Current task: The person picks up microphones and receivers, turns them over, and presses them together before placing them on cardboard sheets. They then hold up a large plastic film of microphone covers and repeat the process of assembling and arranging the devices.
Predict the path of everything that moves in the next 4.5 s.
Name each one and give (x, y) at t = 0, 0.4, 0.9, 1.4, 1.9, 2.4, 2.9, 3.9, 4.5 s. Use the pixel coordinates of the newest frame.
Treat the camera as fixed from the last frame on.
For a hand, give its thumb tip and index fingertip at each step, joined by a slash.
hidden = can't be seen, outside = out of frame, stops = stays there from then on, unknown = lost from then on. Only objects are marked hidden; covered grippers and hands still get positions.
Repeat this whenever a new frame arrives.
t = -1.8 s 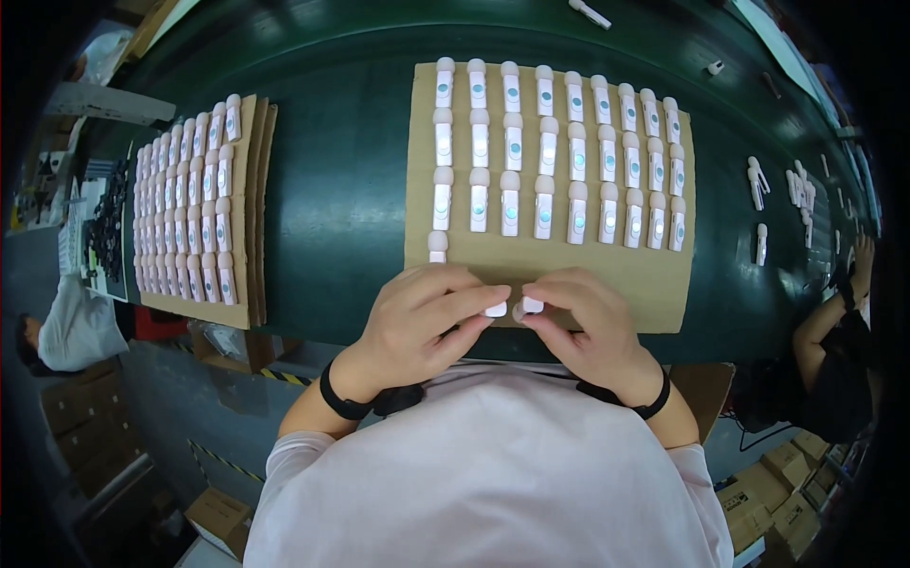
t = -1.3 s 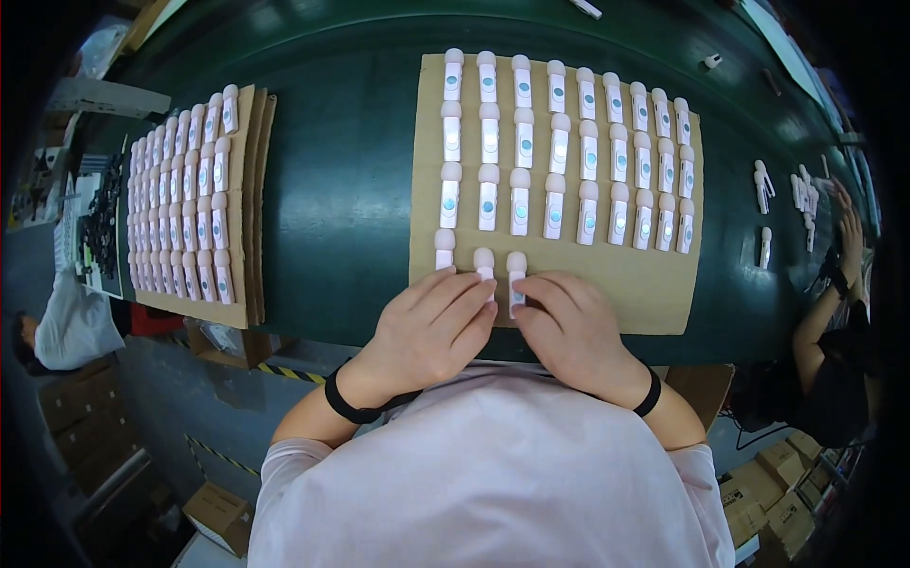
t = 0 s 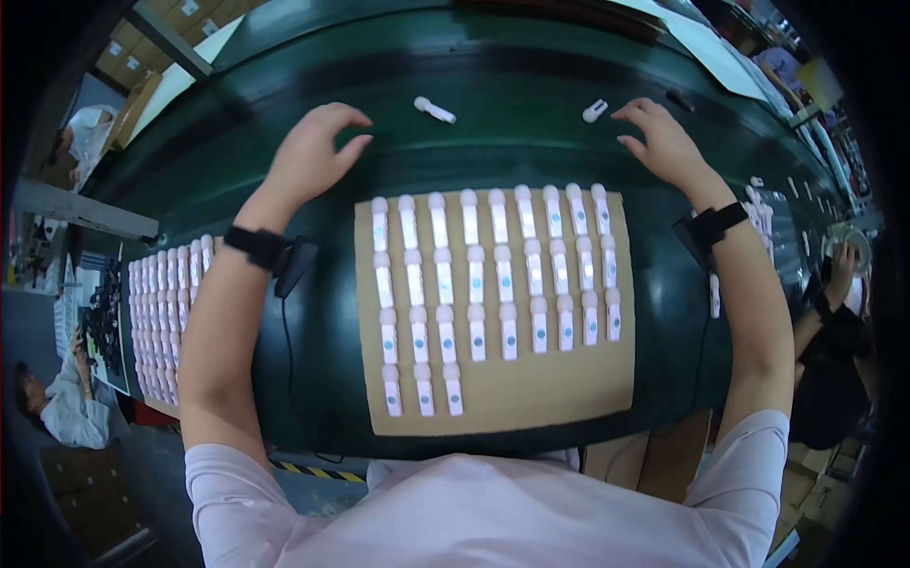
pink mini microphone: (434, 109) (421, 116) (343, 153) (384, 385) (438, 405) (447, 421) (450, 422) (491, 419) (485, 387)
pink mini microphone: (594, 111) (583, 117) (626, 213) (571, 391) (540, 407) (532, 414) (534, 415) (509, 425) (517, 396)
left hand: (358, 136)/(358, 120) (414, 119)/(418, 102) (352, 165)/(344, 148) (396, 391)/(383, 363) (439, 414)/(438, 383) (446, 428)/(449, 406) (452, 428)/(452, 406) (475, 417)/(485, 404) (487, 430)/(497, 419)
right hand: (631, 138)/(623, 118) (589, 118)/(581, 104) (621, 224)/(615, 206) (557, 400)/(560, 376) (527, 417)/(531, 393) (522, 421)/(523, 401) (523, 418)/(525, 400) (510, 419)/(505, 405) (531, 417)/(528, 411)

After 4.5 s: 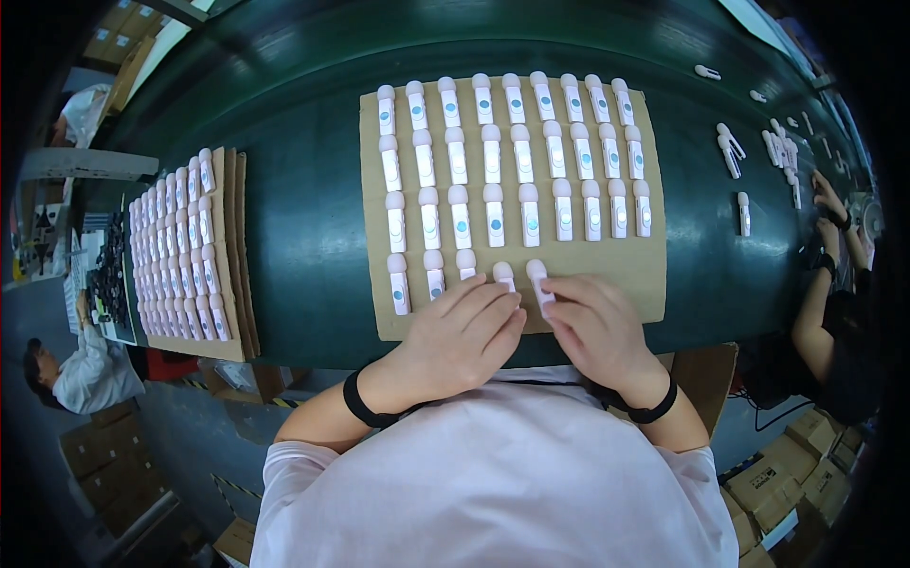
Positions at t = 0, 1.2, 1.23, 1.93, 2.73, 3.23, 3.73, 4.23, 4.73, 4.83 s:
pink mini microphone: outside outside outside outside outside (301, 4) (443, 310) (468, 316) stops
pink mini microphone: (707, 72) (685, 40) (684, 39) (656, 36) (701, 172) (665, 244) (578, 311) stops
left hand: (507, 331)/(517, 315) (336, 160)/(335, 140) (329, 150)/(327, 132) outside outside (314, 108)/(306, 84) (439, 317)/(436, 286) (461, 330)/(463, 302) stops
right hand: (556, 318)/(553, 307) (683, 78)/(676, 61) (684, 69)/(677, 53) (664, 59)/(661, 48) (683, 224)/(692, 202) (627, 268)/(632, 240) (565, 320)/(568, 290) (558, 329)/(561, 300) stops

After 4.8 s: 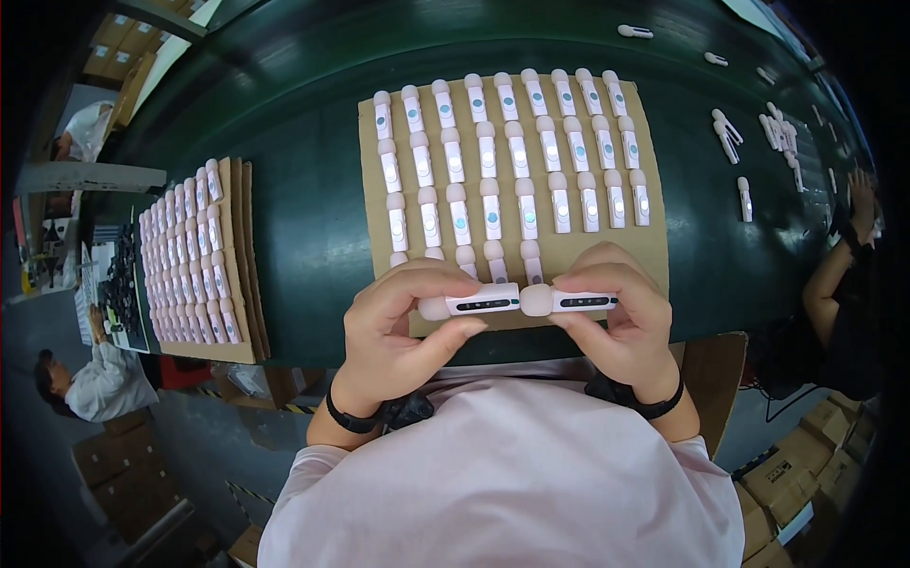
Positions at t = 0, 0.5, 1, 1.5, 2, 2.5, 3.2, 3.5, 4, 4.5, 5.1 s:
pink mini microphone: (471, 302) (515, 315) (564, 309) (567, 273) (566, 247) (561, 262) stops
pink mini microphone: (569, 300) (553, 314) (598, 309) (604, 282) (596, 259) stops
pink mini microphone: (634, 31) (634, 31) (634, 31) (634, 31) (634, 31) (634, 31) (634, 31) (634, 31) (634, 31) (455, 23) (353, 178)
pink mini microphone: (715, 58) (715, 58) (715, 58) (715, 58) (715, 58) (715, 58) (715, 58) (715, 58) (715, 58) outside (668, 251)
left hand: (469, 319)/(464, 291) (508, 319)/(518, 290) (552, 320)/(565, 292) (559, 328)/(570, 313) (560, 309)/(569, 293) (456, 339)/(441, 285) (412, 332)/(369, 264) (393, 314)/(351, 242) (383, 36)/(378, 15) (445, 43)/(439, 29) (358, 201)/(348, 162)
right hand: (558, 311)/(560, 285) (541, 319)/(553, 291) (590, 320)/(605, 293) (606, 313)/(611, 306) (601, 299)/(602, 288) (621, 321)/(630, 278) (617, 319)/(627, 272) (642, 305)/(649, 257) (643, 50)/(638, 33) (612, 42)/(607, 29) (649, 272)/(657, 236)

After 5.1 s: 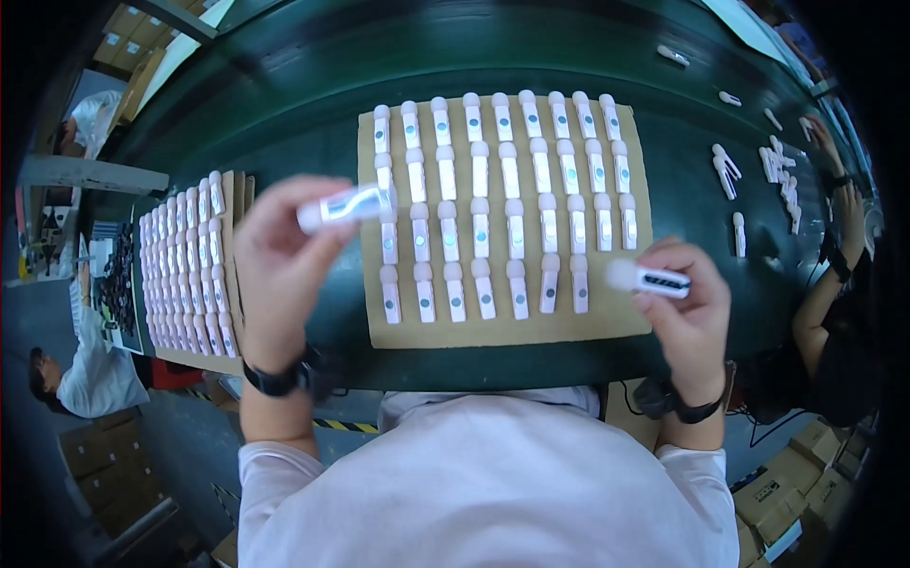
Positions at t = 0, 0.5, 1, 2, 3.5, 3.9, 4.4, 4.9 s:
pink mini microphone: (344, 209) (463, 355) (474, 353) (532, 342) (605, 280) stops
pink mini microphone: (648, 280) (554, 371) (558, 370) (576, 360) (648, 300) (634, 291) (633, 279) (633, 279)
brown cardboard sheet: hidden hidden hidden hidden hidden hidden (649, 431) (606, 385)
left hand: (350, 224)/(342, 185) (453, 367)/(455, 343) (466, 370)/(467, 342) (513, 343)/(528, 329) (549, 334)/(563, 312) (498, 319)/(509, 304) (491, 324)/(493, 313) unknown
right hand: (632, 298)/(641, 262) (545, 368)/(552, 346) (550, 365)/(558, 346) (568, 348)/(573, 330) (632, 323)/(645, 305) (630, 322)/(636, 306) (693, 365)/(698, 358) (645, 413)/(659, 408)

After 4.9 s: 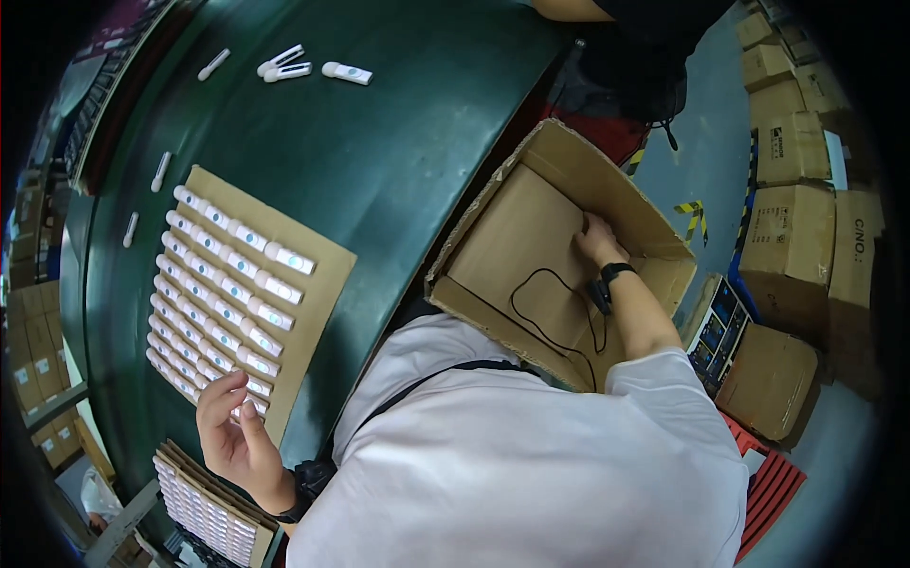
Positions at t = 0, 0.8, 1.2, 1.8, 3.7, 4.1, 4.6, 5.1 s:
brown cardboard sheet: (523, 256) (536, 257) (634, 218) (650, 166) (232, 166) (209, 331) (234, 316) (233, 314)
right hand: (579, 234)/(587, 215) (593, 243)/(606, 224) (700, 258)/(709, 239) (698, 253)/(713, 234) outside (268, 163)/(274, 160) (298, 185)/(300, 177) (274, 153)/(268, 141)

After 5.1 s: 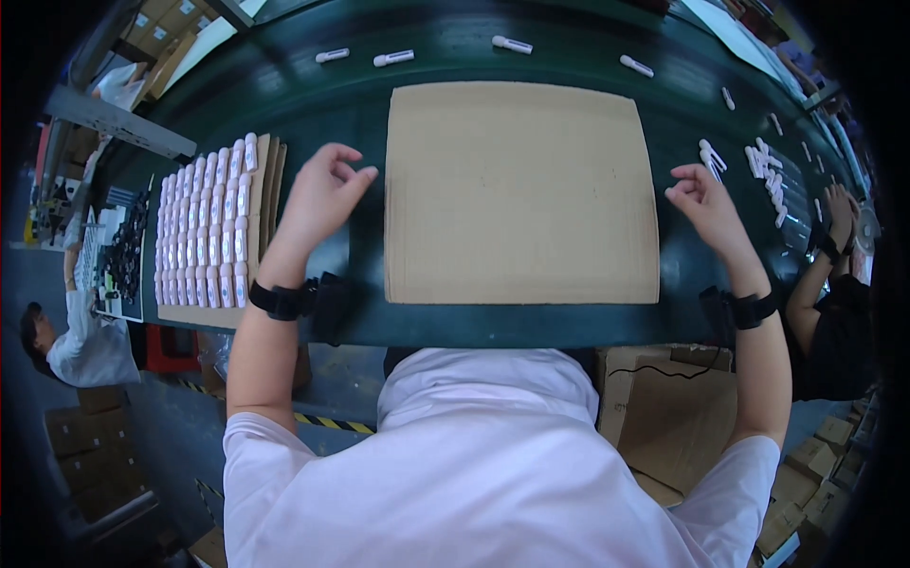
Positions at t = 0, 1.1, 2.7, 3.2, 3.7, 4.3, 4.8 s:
pink mini microphone: (331, 55) (342, 45) (342, 144) (352, 167) (346, 163) (342, 155) (459, 170)
pink mini microphone: (394, 58) (394, 58) (379, 174) (406, 196) (398, 196) (412, 208) (512, 268)
pink mini microphone: (637, 65) (510, 15) (750, 226) stops
left hand: (373, 174)/(359, 161) (341, 71)/(343, 70) (384, 201)/(383, 192) (417, 213)/(414, 205) (413, 213)/(410, 205) (421, 231)/(408, 211) (501, 275)/(496, 240)
right hand: (670, 194)/(671, 181) (538, 45)/(537, 49) (688, 220)/(689, 200) (667, 221)/(667, 196) (665, 222)/(663, 195) (675, 219)/(679, 188) (540, 277)/(528, 244)

